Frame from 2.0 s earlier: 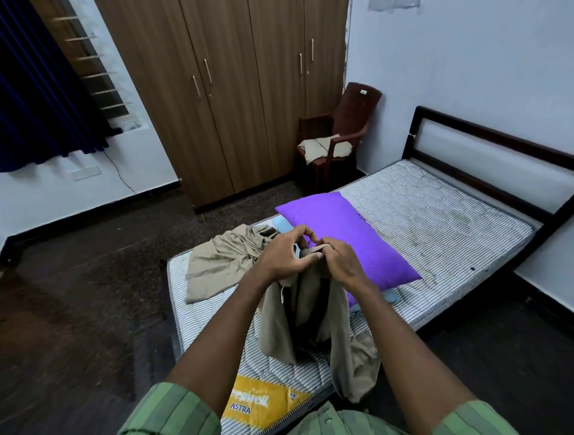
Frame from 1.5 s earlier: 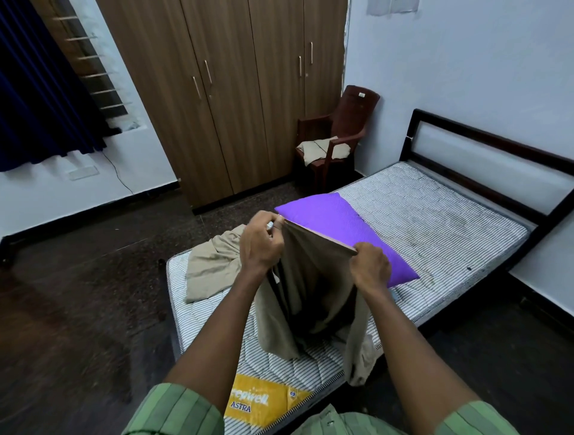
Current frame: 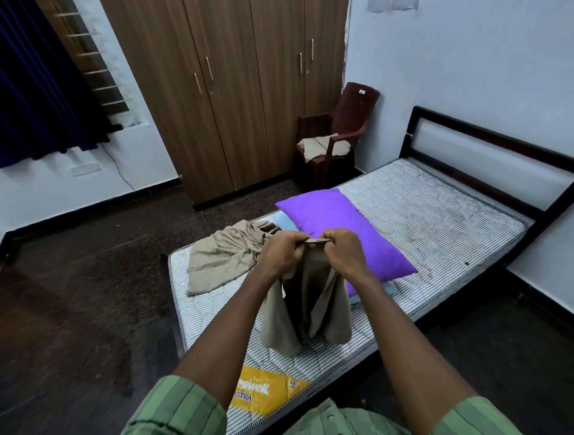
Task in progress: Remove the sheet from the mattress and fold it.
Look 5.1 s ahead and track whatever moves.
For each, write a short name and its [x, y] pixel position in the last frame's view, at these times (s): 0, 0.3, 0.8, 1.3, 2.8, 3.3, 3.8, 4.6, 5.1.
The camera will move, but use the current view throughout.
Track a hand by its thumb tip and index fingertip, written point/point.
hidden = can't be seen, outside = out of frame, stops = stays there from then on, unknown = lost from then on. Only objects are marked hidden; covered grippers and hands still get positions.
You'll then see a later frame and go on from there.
khaki bed sheet: [300, 296] [300, 282] [299, 294] [300, 288] [298, 291] [293, 287] stops
left hand: [305, 245]/[312, 240] [277, 225]/[284, 221] [316, 251]/[312, 223] [311, 238]/[308, 227] [306, 249]/[306, 240] [273, 222]/[286, 231] [285, 222]/[283, 242] [293, 247]/[293, 244] [302, 245]/[300, 244]
right hand: [328, 249]/[320, 250] [348, 255]/[342, 252] [315, 233]/[312, 243] [317, 240]/[316, 243] [305, 245]/[303, 245] [312, 232]/[314, 239] [287, 251]/[289, 249] [307, 247]/[300, 241] [310, 247]/[306, 241]

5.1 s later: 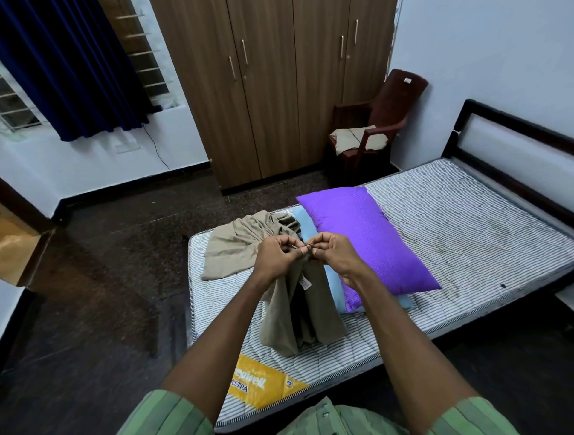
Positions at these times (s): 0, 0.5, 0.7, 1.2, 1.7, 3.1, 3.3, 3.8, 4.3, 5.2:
khaki bed sheet: [289, 296] [287, 292] [285, 290] [280, 326] [301, 394] outside outside outside outside outside
left hand: [305, 252]/[302, 251] [304, 246]/[297, 242] [305, 246]/[307, 247] [311, 296]/[312, 285] [339, 360]/[342, 362] outside [316, 418]/[294, 396] [352, 394]/[332, 363] [370, 383]/[350, 368] [391, 434]/outside
right hand: [313, 254]/[309, 248] [302, 250]/[303, 246] [308, 248]/[308, 246] [323, 286]/[319, 284] [336, 372]/[349, 362] [378, 430]/outside [386, 396]/[359, 386] [375, 363]/[354, 371] [392, 336]/[374, 344] [395, 352]/[387, 359]

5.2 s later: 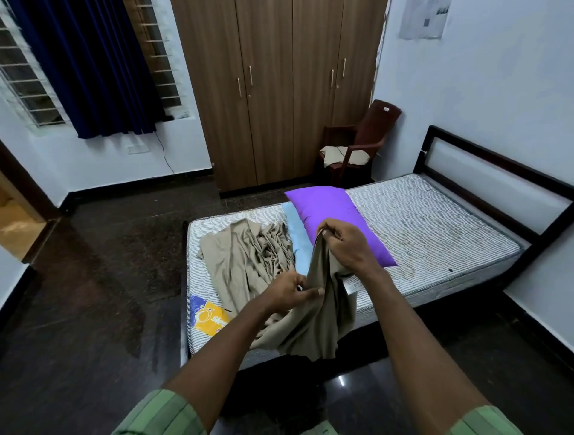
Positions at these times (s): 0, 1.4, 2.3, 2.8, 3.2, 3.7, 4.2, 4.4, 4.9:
khaki bed sheet: [300, 316] [295, 301] [293, 281] [337, 288] [461, 291] outside outside outside outside
left hand: [323, 290]/[310, 299] [295, 274]/[291, 277] [316, 213]/[307, 230] [393, 228]/[382, 231] [565, 249]/[544, 250] outside outside outside outside/[562, 204]
right hand: [326, 233]/[320, 235] [323, 213]/[321, 222] [315, 235]/[307, 233] [402, 224]/[401, 228] outside outside outside outside outside

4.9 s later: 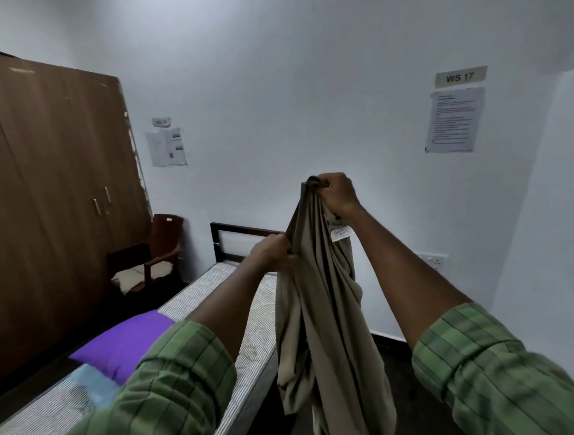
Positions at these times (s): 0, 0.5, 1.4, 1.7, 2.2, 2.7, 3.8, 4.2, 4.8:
khaki bed sheet: [325, 318] [306, 326] [291, 331] [287, 329] [292, 325] [290, 326] [279, 330] [281, 330] [284, 330]
left hand: [293, 257]/[283, 262] [280, 212]/[287, 225] [245, 222]/[248, 235] [269, 250]/[269, 246] [266, 249]/[262, 246] [266, 251]/[264, 251] [255, 220]/[259, 227] [269, 220]/[256, 228] [264, 248]/[250, 246]
right hand: [313, 187]/[314, 193] [290, 234]/[289, 213] [297, 213]/[301, 220] [288, 188]/[274, 182] [296, 186]/[282, 182] [299, 191]/[289, 190] [256, 215]/[273, 211] [270, 213]/[272, 209] [271, 203]/[273, 203]

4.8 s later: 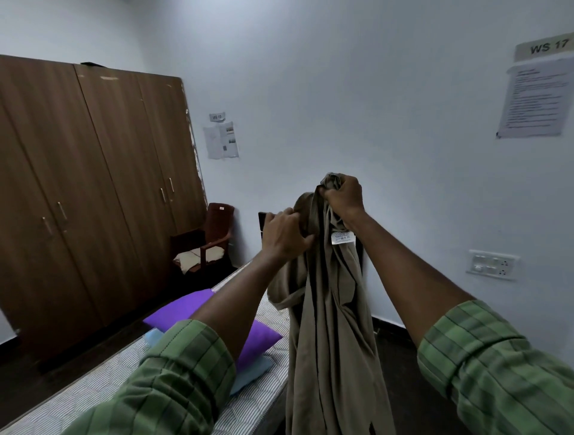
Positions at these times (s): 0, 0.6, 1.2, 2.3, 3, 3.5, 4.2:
khaki bed sheet: [330, 314] [330, 311] [327, 310] [340, 310] [341, 302] [344, 307] [354, 302]
left hand: [313, 235]/[299, 233] [317, 242]/[305, 246] [289, 225]/[284, 241] [282, 271]/[276, 257] [251, 230]/[248, 228] [266, 230]/[278, 221] [254, 233]/[256, 230]
right hand: [320, 191]/[323, 191] [325, 190]/[330, 193] [341, 197]/[339, 195] [345, 190]/[347, 198] [355, 197]/[353, 198] [381, 193]/[371, 190] [382, 193]/[372, 188]

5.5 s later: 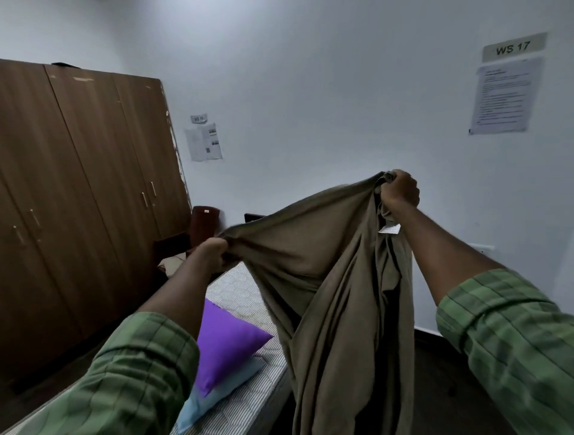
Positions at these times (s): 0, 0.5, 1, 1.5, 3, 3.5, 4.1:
khaki bed sheet: [341, 300] [343, 324] [343, 312] [339, 330] [326, 329] [337, 323] [339, 325]
left hand: [227, 248]/[232, 246] [262, 259]/[260, 245] [220, 241]/[222, 238] [289, 245]/[280, 246] [292, 247]/[302, 233] [250, 269]/[255, 269] [236, 214]/[239, 221]
right hand: [389, 186]/[385, 179] [380, 202]/[375, 199] [414, 204]/[410, 200] [377, 208]/[375, 206] [329, 231]/[325, 231] [352, 215]/[351, 213] [362, 238]/[384, 235]

